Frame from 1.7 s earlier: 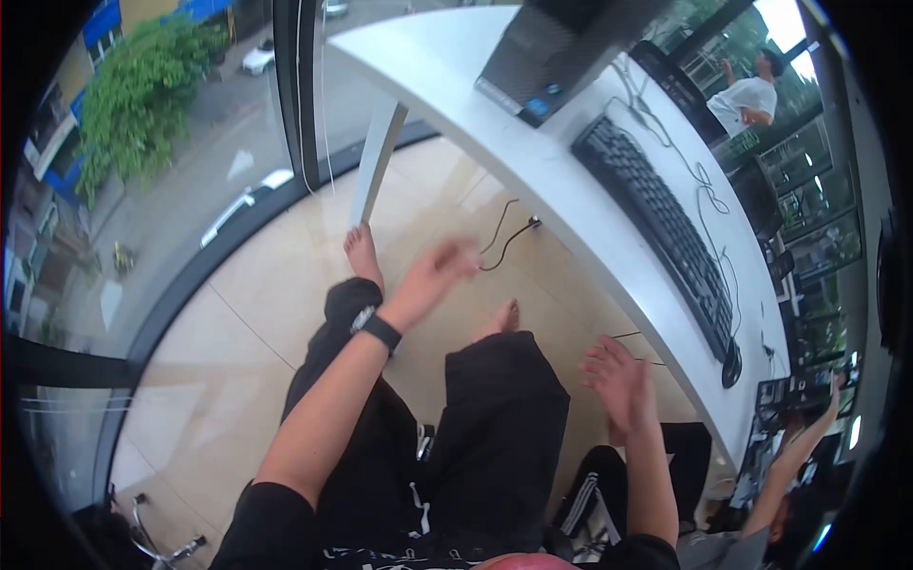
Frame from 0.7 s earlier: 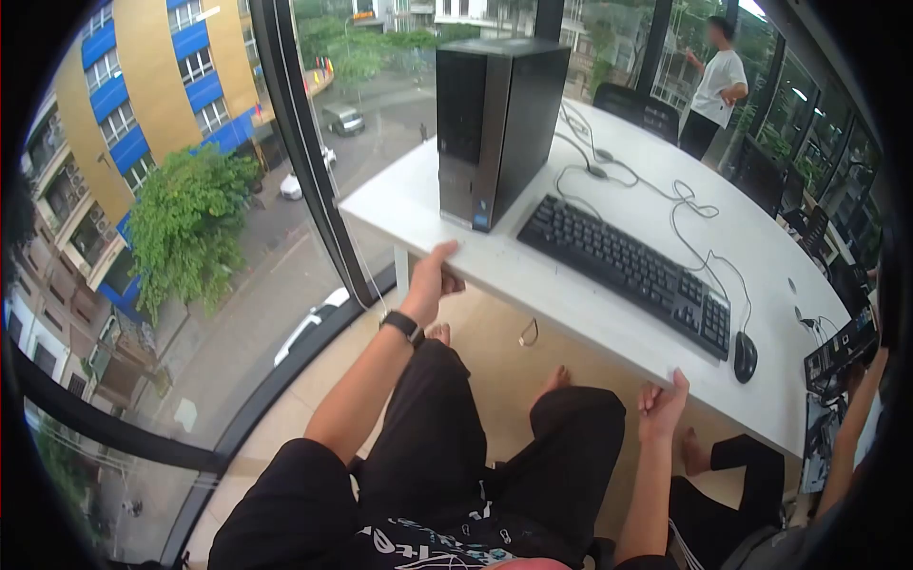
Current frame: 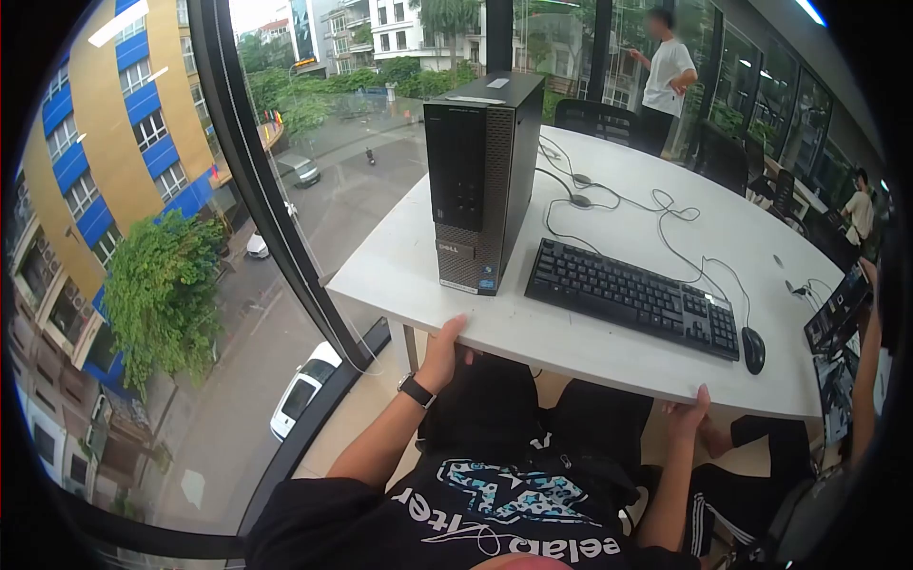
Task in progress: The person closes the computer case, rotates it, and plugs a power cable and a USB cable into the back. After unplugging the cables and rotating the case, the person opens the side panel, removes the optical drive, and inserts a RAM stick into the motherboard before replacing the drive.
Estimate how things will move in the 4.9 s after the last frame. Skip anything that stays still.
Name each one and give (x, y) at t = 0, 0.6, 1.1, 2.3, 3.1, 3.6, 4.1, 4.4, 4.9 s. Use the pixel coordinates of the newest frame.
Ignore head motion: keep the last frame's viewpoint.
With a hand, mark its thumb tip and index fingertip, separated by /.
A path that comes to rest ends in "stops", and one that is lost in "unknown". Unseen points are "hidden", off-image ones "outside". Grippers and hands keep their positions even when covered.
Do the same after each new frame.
thick black power cable: (555, 177) (555, 177) (555, 177) (555, 177) (555, 177) (555, 177) (555, 177) (555, 177) (540, 268)
left hand: (460, 316)/(475, 326) (455, 315)/(476, 324) (457, 316)/(479, 329) (457, 315)/(479, 329) (457, 315)/(479, 328) (457, 315)/(480, 328) (453, 318)/(482, 331) (456, 319)/(489, 332) (515, 442)/(503, 435)
right hand: (704, 386)/(678, 383) (705, 388)/(680, 379) (705, 386)/(680, 380) (706, 386)/(678, 383) (705, 386)/(678, 382) (705, 386)/(677, 384) (686, 400)/(670, 391) (624, 409)/(622, 426) (596, 399)/(601, 412)

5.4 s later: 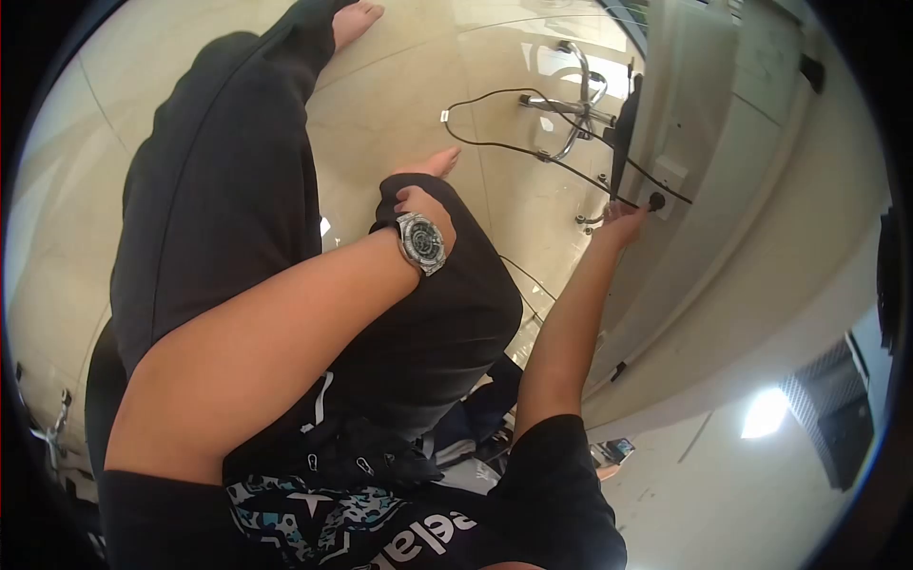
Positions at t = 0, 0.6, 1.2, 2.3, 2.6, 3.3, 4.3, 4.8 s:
thick black power cable: (542, 155) (534, 156) (511, 176) (778, 222) stops
left hand: (420, 257)/(418, 239) (412, 262)/(411, 244) (434, 260)/(427, 247) (433, 253)/(423, 234) (401, 252)/(394, 235) (512, 288)/(520, 263) (521, 431)/(574, 333) unknown
right hand: (646, 205)/(627, 201) (664, 203)/(647, 200) (632, 208)/(612, 204) (499, 250)/(504, 250) (482, 235)/(483, 230) (535, 256)/(533, 244) (568, 356)/(572, 334) (548, 475)/(538, 457)

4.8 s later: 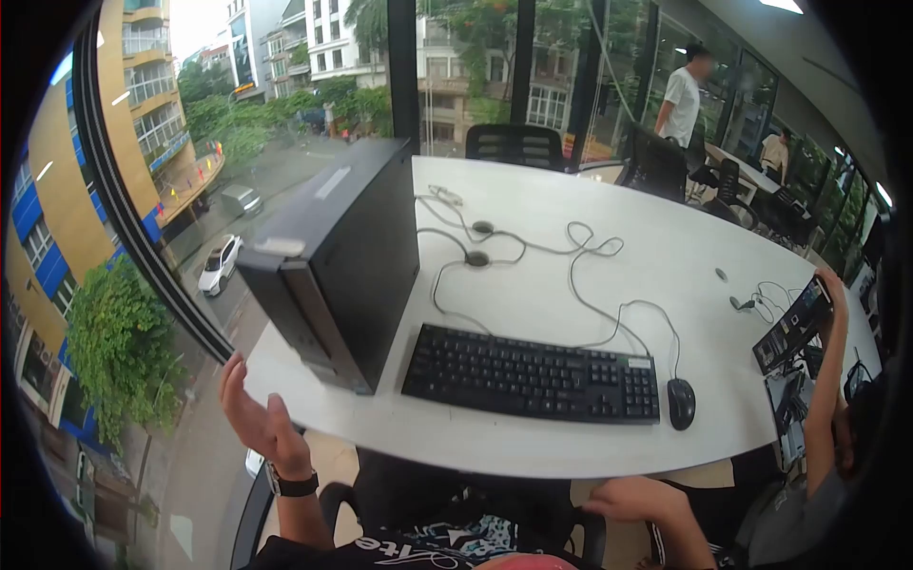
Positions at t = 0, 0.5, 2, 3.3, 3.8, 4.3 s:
black Dell computer tower: (340, 264) (334, 237) (339, 248) (338, 239) (338, 250) (339, 254)
left hand: (280, 399)/(246, 365) (351, 331)/(248, 298) (264, 287)/(239, 277) (253, 236)/(275, 230) (259, 238)/(286, 233) (268, 248)/(287, 248)
right hand: (586, 511)/(589, 504) (446, 225)/(444, 238) (443, 196)/(414, 202) (395, 261)/(424, 230) (399, 300)/(434, 243) (404, 325)/(427, 261)

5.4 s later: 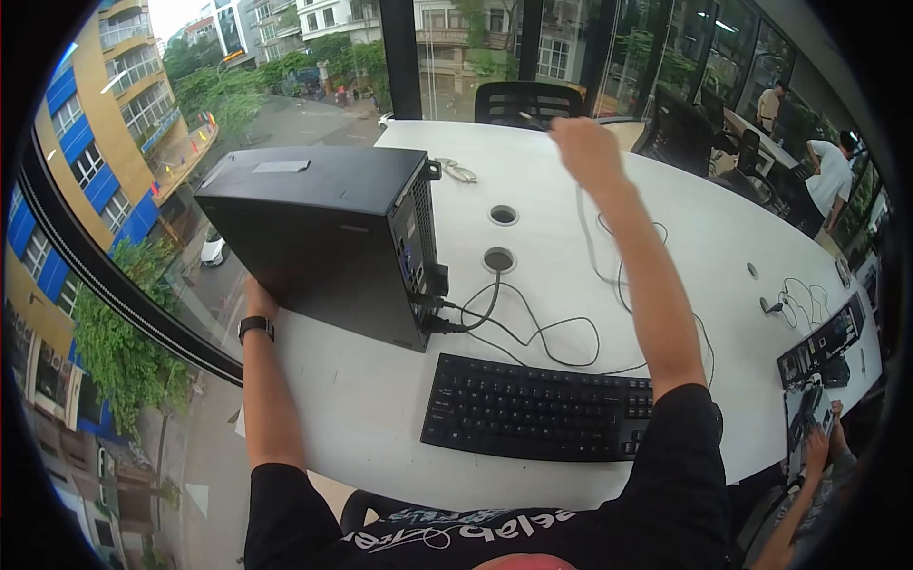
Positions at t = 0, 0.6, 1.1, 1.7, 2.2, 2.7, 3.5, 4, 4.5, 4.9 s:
black Dell computer tower: (328, 245) (328, 246) (325, 236) (322, 240) (311, 245) (298, 250) (335, 249) stops
thick black power cable: (485, 315) (485, 315) (485, 315) (485, 315) (485, 315) (485, 315) (493, 284) (443, 327) (449, 320) (451, 320)
thin black mouse USB cable: (596, 264) (629, 240) stops
thin black keyboard USB cable: (564, 356) (564, 356) (513, 362) (536, 362) (576, 336) (572, 339) (578, 325) stops
left hand: (258, 257)/(275, 252) (256, 257)/(272, 249) (265, 250)/(279, 242) (257, 260)/(272, 252) (248, 269)/(259, 263) (244, 265)/(257, 260) (257, 266)/(272, 259) stops
right hand: (552, 139)/(563, 141) (447, 210)/(453, 212) (454, 312)/(463, 299) (451, 314)/(466, 305) (676, 331)/(682, 316) (665, 364)/(662, 362) (448, 342)/(453, 319) (450, 338)/(458, 323) (457, 328)/(461, 316) (458, 325)/(461, 317)

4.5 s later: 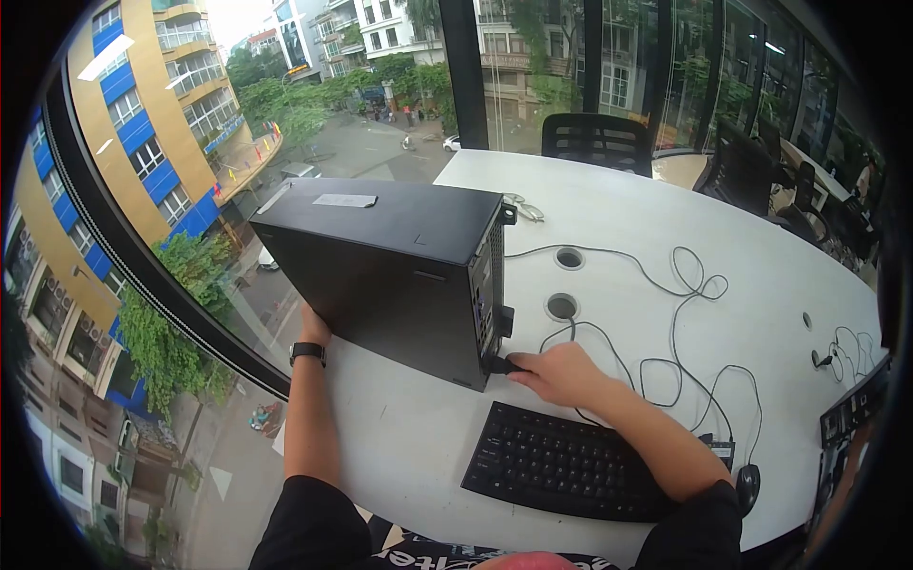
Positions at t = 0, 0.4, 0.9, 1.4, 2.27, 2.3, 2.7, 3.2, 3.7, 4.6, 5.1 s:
thick black power cable: (506, 366) (508, 366) (506, 366) (509, 365) (512, 365) (512, 365) (512, 363) (511, 365) (512, 363) (552, 347) (557, 338)
right hand: (514, 377)/(519, 364) (515, 374)/(519, 365) (515, 376)/(521, 366) (517, 373)/(526, 366) (518, 378)/(522, 368) (517, 378)/(522, 367) (520, 374)/(524, 363) (519, 377)/(521, 364) (524, 376)/(531, 365) (569, 345)/(544, 334) (572, 348)/(550, 329)

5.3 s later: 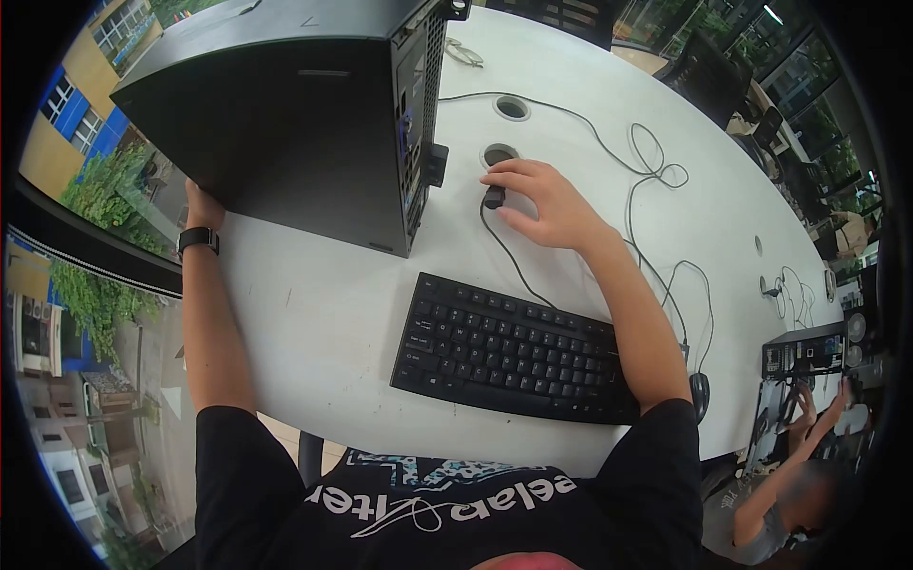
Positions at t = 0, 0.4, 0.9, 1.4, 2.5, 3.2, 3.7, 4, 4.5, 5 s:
thick black power cable: (495, 195) (509, 193) (512, 193) (517, 196) (518, 196) (529, 198) (533, 203) stops
right hand: (510, 214)/(490, 182) (503, 209)/(495, 178) (505, 225)/(492, 181) (524, 225)/(495, 183) (529, 202)/(509, 188) (517, 183)/(516, 177) (528, 181)/(522, 178) (536, 185)/(522, 183) (536, 179)/(527, 181) (540, 176)/(531, 177)

